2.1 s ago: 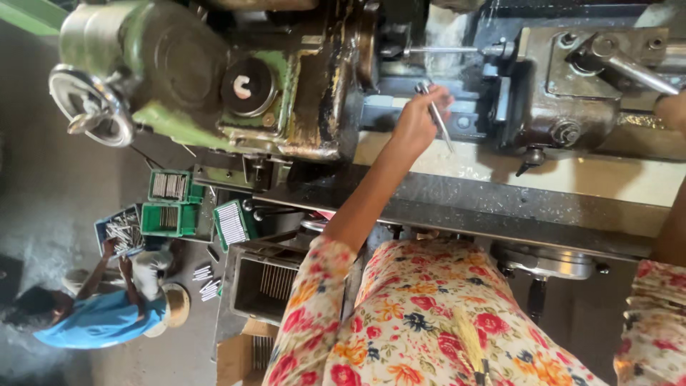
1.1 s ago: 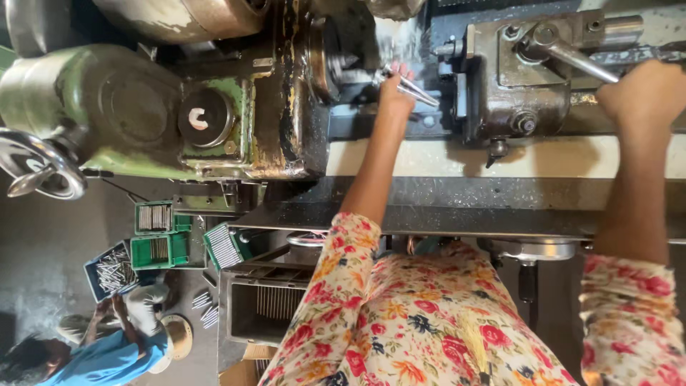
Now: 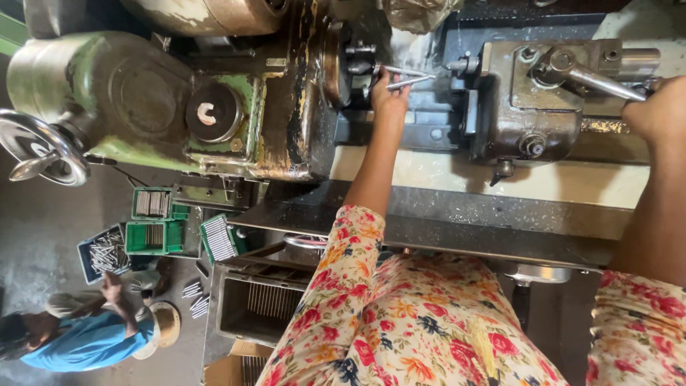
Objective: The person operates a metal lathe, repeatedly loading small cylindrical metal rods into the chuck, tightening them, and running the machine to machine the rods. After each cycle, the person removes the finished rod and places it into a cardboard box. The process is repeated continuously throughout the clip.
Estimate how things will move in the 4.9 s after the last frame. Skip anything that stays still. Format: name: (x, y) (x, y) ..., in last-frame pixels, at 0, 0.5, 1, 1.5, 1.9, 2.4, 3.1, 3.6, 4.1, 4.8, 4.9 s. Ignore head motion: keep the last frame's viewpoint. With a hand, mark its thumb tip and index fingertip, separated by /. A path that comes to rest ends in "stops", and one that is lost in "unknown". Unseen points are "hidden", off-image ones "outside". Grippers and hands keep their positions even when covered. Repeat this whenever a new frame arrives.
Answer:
steel lever with black knob: (607, 86) (587, 100) (609, 90) (591, 101) (605, 89) (581, 108) (591, 110) (600, 106) (611, 101) stops
small steel rod: (409, 81) (410, 77) (409, 79) (407, 78) (406, 78) (403, 79) (398, 82) (402, 81) (396, 103) (277, 218) (272, 260)
round metal drive clamp: hidden hidden hidden hidden hidden hidden hidden hidden (367, 94) (273, 223) (271, 258)
left hand: (380, 54)/(385, 51) (380, 53)/(385, 50) (379, 55)/(386, 57) (376, 52)/(384, 53) (376, 54)/(384, 57) (373, 56)/(381, 57) (374, 56)/(382, 54) (373, 59)/(380, 57) (368, 69)/(376, 65) (293, 218)/(279, 216) (288, 253)/(278, 256)
right hand: (630, 104)/(637, 97) (618, 131)/(638, 133) (639, 117)/(652, 114) (616, 129)/(630, 129) (639, 111)/(650, 110) (589, 134)/(609, 141) (608, 137)/(619, 136) (625, 124)/(631, 119) unknown

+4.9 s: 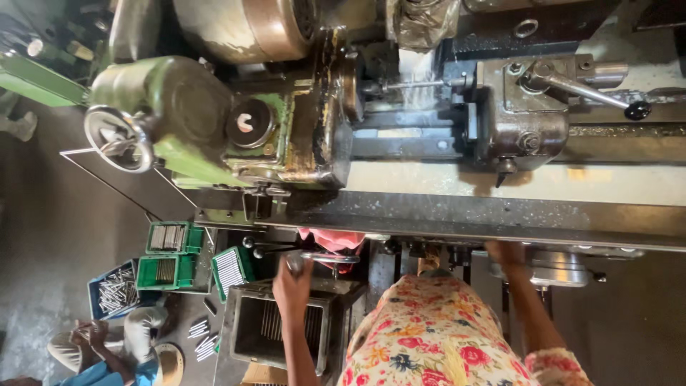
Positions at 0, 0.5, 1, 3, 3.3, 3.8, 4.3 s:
small steel rod: (295, 265) (346, 254) (336, 298) hidden hidden hidden hidden
round metal drive clamp: (294, 263) (346, 253) (360, 306) (518, 350) (500, 340) (493, 340) (386, 296)
small dark-handled wrench: hidden (374, 249) (391, 300) (539, 351) (518, 337) (512, 339) (410, 298)
left hand: (310, 257)/(300, 262) (360, 245)/(353, 253) (370, 295)/(355, 305) (304, 358)/(295, 352) outside/(295, 381) outside/(300, 381) (384, 310)/(376, 295)
right hand: (473, 228)/(480, 222) (378, 244)/(377, 255) (379, 285)/(383, 301) (533, 354)/(541, 352) (517, 340)/(521, 337) (506, 339)/(511, 337) (408, 300)/(411, 298)

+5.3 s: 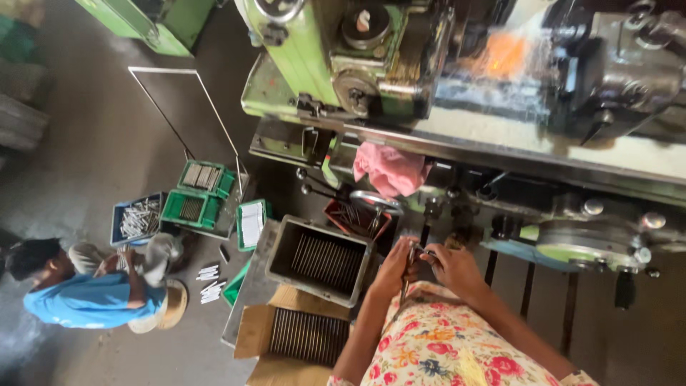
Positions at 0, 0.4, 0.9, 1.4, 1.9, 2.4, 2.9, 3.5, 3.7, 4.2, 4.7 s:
small steel rod: (406, 281) (410, 249) (404, 264) (399, 278) (407, 280) (421, 247) (429, 265) (453, 215) (458, 197) (467, 166) (517, 95)
round metal drive clamp: (415, 250) (415, 244) (436, 264) (403, 256) (414, 253) (421, 241) (430, 229) (459, 181) (467, 165) (481, 136) (518, 88)
small dark-handled wrench: (431, 255) (432, 247) (429, 252) (425, 259) (433, 257) (444, 240) (449, 232) (482, 190) (491, 175) (508, 148) (573, 94)
left hand: (406, 242)/(416, 244) (418, 240)/(415, 231) (445, 266)/(442, 260) (393, 249)/(404, 251) (405, 246)/(414, 251) (434, 242)/(426, 234) (434, 225)/(436, 229) (475, 180)/(473, 177) (485, 166)/(482, 163) (501, 143)/(496, 140) (546, 95)/(530, 118)
right hand: (422, 258)/(429, 249) (437, 237)/(428, 247) (439, 261)/(433, 268) (427, 263)/(429, 254) (440, 261)/(440, 253) (449, 228)/(443, 242) (455, 241)/(449, 225) (481, 212)/(485, 203) (494, 189)/(499, 178) (512, 162)/(518, 145) (559, 92)/(595, 110)

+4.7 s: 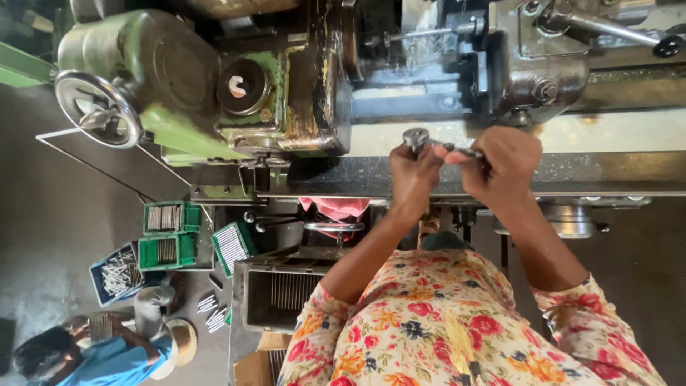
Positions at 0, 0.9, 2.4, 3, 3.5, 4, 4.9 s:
steel lever with black knob: (617, 31) (617, 31) (607, 39) (605, 39) (603, 46) (612, 46) hidden
small steel rod: (423, 33) (423, 33) (425, 54) (419, 49) (419, 49) (413, 78) (322, 252)
small steel rod: (415, 145) (485, 92) (424, 49) (424, 42) (421, 40) (420, 40) hidden
round metal drive clamp: (415, 137) (491, 75) (395, 46) (393, 44) (391, 42) (384, 45) hidden
round metal drive clamp: (387, 39) (387, 39) (390, 56) (388, 59) (386, 61) (382, 69) (318, 257)
small dark-handled wrench: (464, 151) (537, 98) hidden hidden hidden hidden hidden
left hand: (442, 144)/(435, 165) (512, 81)/(510, 97) (393, 27)/(397, 28) (389, 29)/(395, 29) (390, 31)/(387, 32) (381, 44)/(391, 47) (331, 243)/(325, 243)
right hand: (448, 155)/(490, 163) (546, 106)/(555, 97) (641, 58)/(644, 49) (628, 56)/(635, 44) (630, 63)/(646, 47) outside (376, 226)/(372, 230)

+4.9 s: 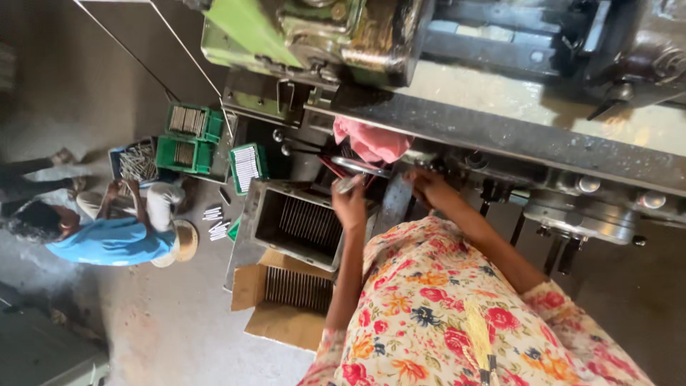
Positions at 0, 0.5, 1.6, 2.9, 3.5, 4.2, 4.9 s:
small steel rod: (348, 184) (397, 190) (384, 202) hidden hidden hidden hidden
small steel rod: hidden hidden hidden hidden hidden (427, 217) (420, 245)
round metal drive clamp: (343, 188) (397, 188) (397, 194) (518, 292) (499, 289) (429, 213) (431, 220)
small dark-handled wrench: hidden (427, 192) hidden (582, 298) (552, 289) (453, 217) hidden
left hand: (359, 178)/(352, 177) (416, 180)/(400, 189) (378, 193)/(387, 210) (315, 257)/(306, 252) (314, 276)/(305, 273) (433, 225)/(425, 204) (425, 234)/(432, 219)
right hand: (411, 173)/(405, 176) (425, 179)/(420, 190) (390, 195)/(394, 192) (571, 298)/(580, 298) (539, 292)/(549, 285) (443, 211)/(446, 212) (450, 222)/(449, 240)

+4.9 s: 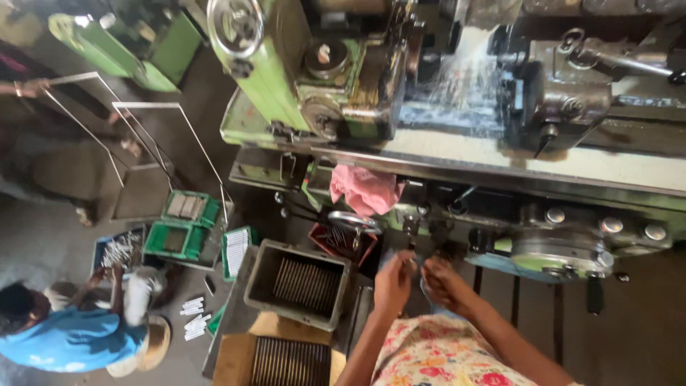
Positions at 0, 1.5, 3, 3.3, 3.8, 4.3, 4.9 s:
steel lever with black knob: (638, 64) (638, 64) (638, 64) (638, 64) (638, 64) (634, 70) (622, 76)
small steel rod: (404, 281) (405, 293) (453, 167) (476, 128) (485, 148) (467, 144) (477, 98)
round metal drive clamp: (412, 261) (405, 259) (457, 158) (478, 121) (493, 116) (479, 112) (462, 73)
small dark-handled wrench: hidden (426, 263) (491, 158) (524, 121) (532, 119) hidden hidden
left hand: (407, 270)/(411, 255) (411, 258)/(412, 260) (477, 165)/(467, 170) (501, 124)/(494, 142) (507, 115)/(496, 138) (486, 110)/(479, 128) (482, 61)/(477, 64)
right hand: (428, 261)/(430, 278) (433, 271)/(428, 258) (487, 158)/(492, 153) (509, 113)/(525, 123) (534, 115)/(534, 123) (647, 92)/(668, 103) (635, 104)/(664, 98)

